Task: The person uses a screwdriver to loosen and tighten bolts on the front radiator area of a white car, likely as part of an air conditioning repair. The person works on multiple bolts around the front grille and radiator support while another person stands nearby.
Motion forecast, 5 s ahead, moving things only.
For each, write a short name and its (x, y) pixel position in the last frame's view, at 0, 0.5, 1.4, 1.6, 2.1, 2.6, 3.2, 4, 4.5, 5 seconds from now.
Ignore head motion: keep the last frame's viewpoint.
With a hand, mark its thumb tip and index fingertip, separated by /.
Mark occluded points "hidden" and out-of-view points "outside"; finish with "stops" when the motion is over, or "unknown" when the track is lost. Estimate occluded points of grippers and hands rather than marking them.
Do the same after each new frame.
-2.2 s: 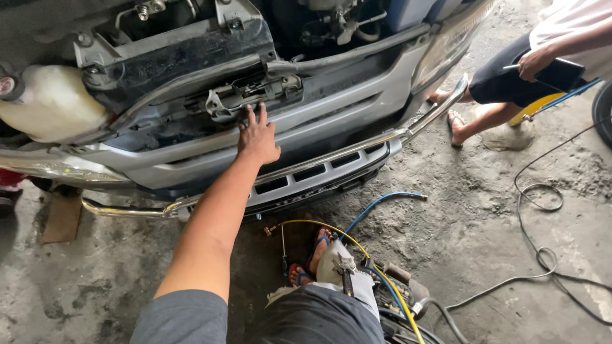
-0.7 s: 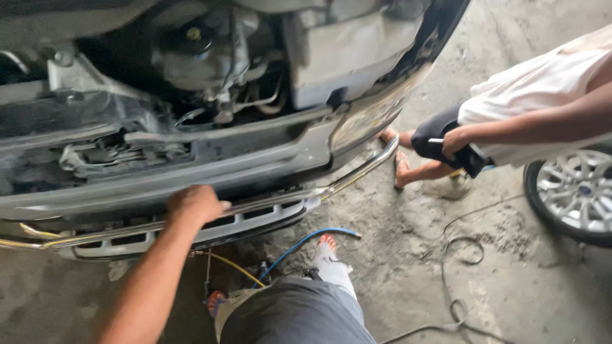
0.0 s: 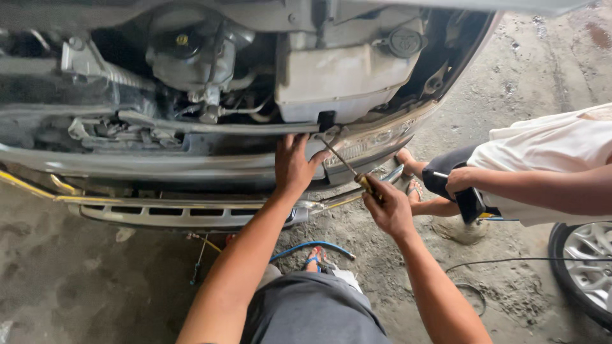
long screwdriver with yellow and black handle: (356, 175) (356, 175) (355, 174) (357, 173) (360, 163) (368, 152) (370, 148) (369, 138) (371, 142) (365, 138)
left hand: (328, 155)/(307, 134) (326, 147)/(308, 135) (327, 147)/(309, 135) (328, 147)/(310, 136) (324, 145)/(310, 136) (326, 143)/(310, 135) stops
right hand: (364, 197)/(368, 175) (365, 193)/(366, 176) (370, 187)/(361, 181) (369, 184)/(365, 180) (372, 177)/(373, 163) (383, 162)/(382, 149) (384, 154)/(381, 146) (386, 146)/(382, 133) (386, 148)/(385, 138) (377, 143)/(376, 134)

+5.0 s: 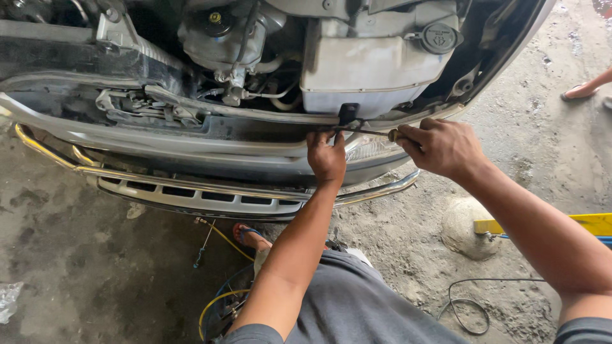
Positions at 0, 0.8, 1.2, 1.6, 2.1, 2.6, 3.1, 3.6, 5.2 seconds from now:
long screwdriver with yellow and black handle: (386, 135) (384, 133) (378, 135) (358, 128) (377, 119) (387, 147) (382, 154) (387, 146) (413, 210)
left hand: (342, 134)/(335, 133) (342, 134)/(335, 133) (341, 133)/(333, 134) (343, 132)/(333, 134) (344, 133)/(333, 135) (342, 138)/(333, 135) (341, 135)/(332, 135) (341, 136)/(334, 128) (280, 86)/(266, 86)
right hand: (399, 140)/(399, 131) (399, 137)/(400, 128) (384, 138)/(403, 142) (377, 134)/(380, 134) (386, 117)/(410, 121) (401, 152)/(402, 150) (396, 161)/(395, 165) (398, 155)/(399, 144) (422, 220)/(426, 210)

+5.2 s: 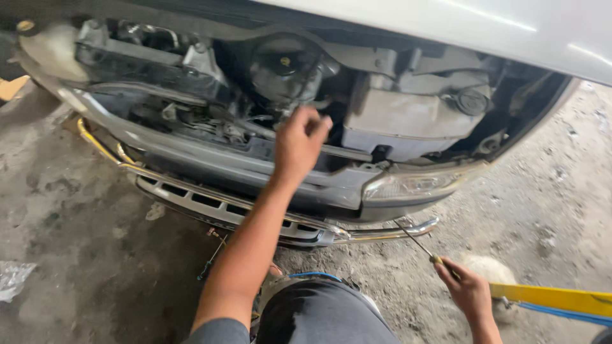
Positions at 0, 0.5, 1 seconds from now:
long screwdriver with yellow and black handle: (430, 255) (411, 238) (379, 226)
right hand: (439, 267)/(444, 257) (421, 253)/(424, 242) (388, 236)/(390, 226)

